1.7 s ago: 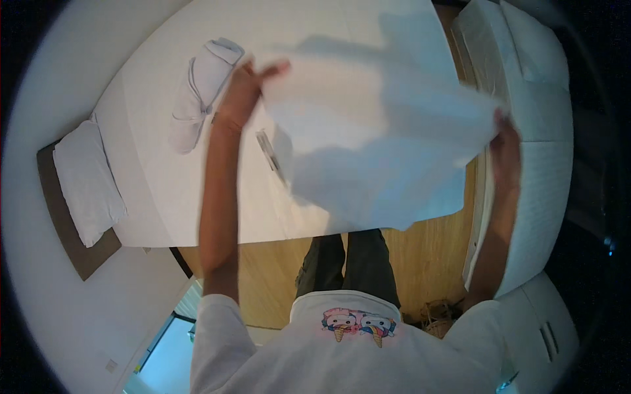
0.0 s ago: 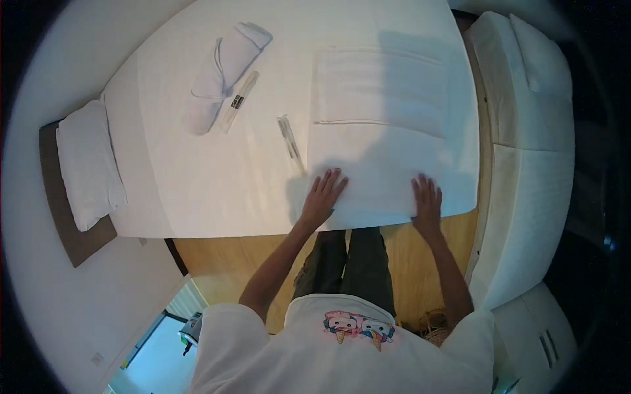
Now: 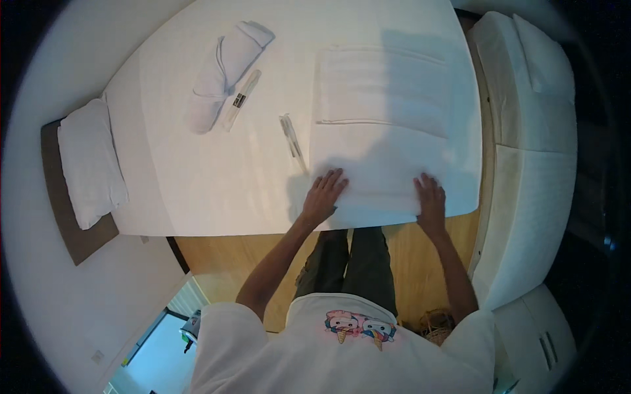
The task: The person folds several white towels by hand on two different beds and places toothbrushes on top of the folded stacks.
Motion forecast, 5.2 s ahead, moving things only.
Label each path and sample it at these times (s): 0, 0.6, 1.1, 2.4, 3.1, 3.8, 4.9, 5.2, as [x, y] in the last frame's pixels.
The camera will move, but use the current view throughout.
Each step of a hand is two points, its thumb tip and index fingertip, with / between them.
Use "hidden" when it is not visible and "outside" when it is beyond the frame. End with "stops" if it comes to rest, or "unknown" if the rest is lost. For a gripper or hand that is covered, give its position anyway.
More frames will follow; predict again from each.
white towel: [380, 133] [376, 119] [382, 95] [372, 57] [402, 67] [402, 67] [325, 36] [194, 37]
toothbrush in clear wrapper: [293, 144] [293, 144] [293, 144] [293, 144] [347, 130] [384, 104] [304, 64] [270, 131]
left hand: [334, 200]/[340, 179] [346, 175]/[359, 153] [356, 108]/[356, 80] [316, 62]/[298, 47] [311, 64]/[297, 63] [397, 103]/[383, 109] [314, 70]/[321, 56] [275, 110]/[284, 98]
right hand: [417, 208]/[416, 184] [439, 160]/[439, 148] [447, 113]/[445, 110] [423, 76]/[431, 61] [367, 148]/[363, 138] [456, 125]/[462, 111] [353, 44]/[342, 12] [223, 7]/outside

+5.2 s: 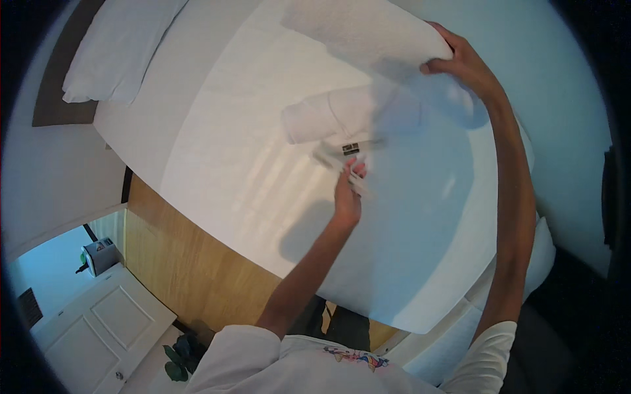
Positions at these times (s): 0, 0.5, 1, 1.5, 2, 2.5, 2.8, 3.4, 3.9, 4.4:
white towel: [389, 47] [422, 99] [435, 326] [429, 379] [455, 380] [462, 364] [466, 364] [464, 365] [462, 364] [469, 362]
toothbrush in clear wrapper: [343, 171] [354, 176] [417, 264] [414, 276] [464, 279] [482, 355] [479, 357] [478, 359] stops
left hand: [367, 164]/[379, 158] [357, 172]/[367, 176] [411, 261]/[410, 261] [422, 275]/[417, 277] [472, 287]/[467, 278] [484, 359]/[482, 357] [479, 361]/[479, 358] [467, 370]/[474, 365] [456, 373]/[468, 362] [448, 369]/[458, 369]
right hand: [452, 75]/[442, 28] [456, 134]/[464, 95] [430, 345]/[433, 327] [429, 387]/[426, 380] [457, 381]/[456, 380] [460, 369]/[456, 371] [451, 376]/[447, 378] [452, 372]/[450, 371] [471, 367]/[468, 367] [477, 360]/[480, 366]

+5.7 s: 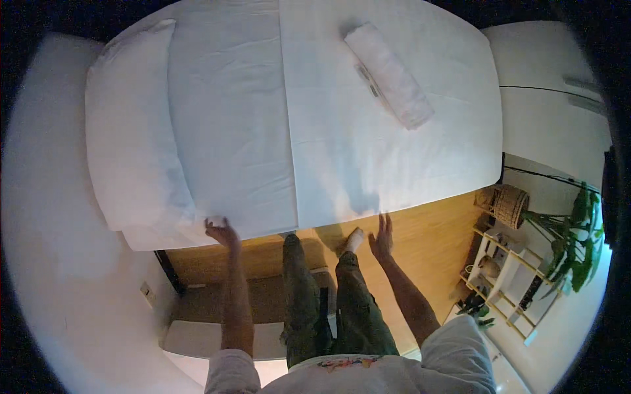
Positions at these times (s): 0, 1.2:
left hand: [215, 219]/[209, 211] [334, 230]/[330, 226]
right hand: [370, 233]/[382, 215] [446, 247]/[443, 240]

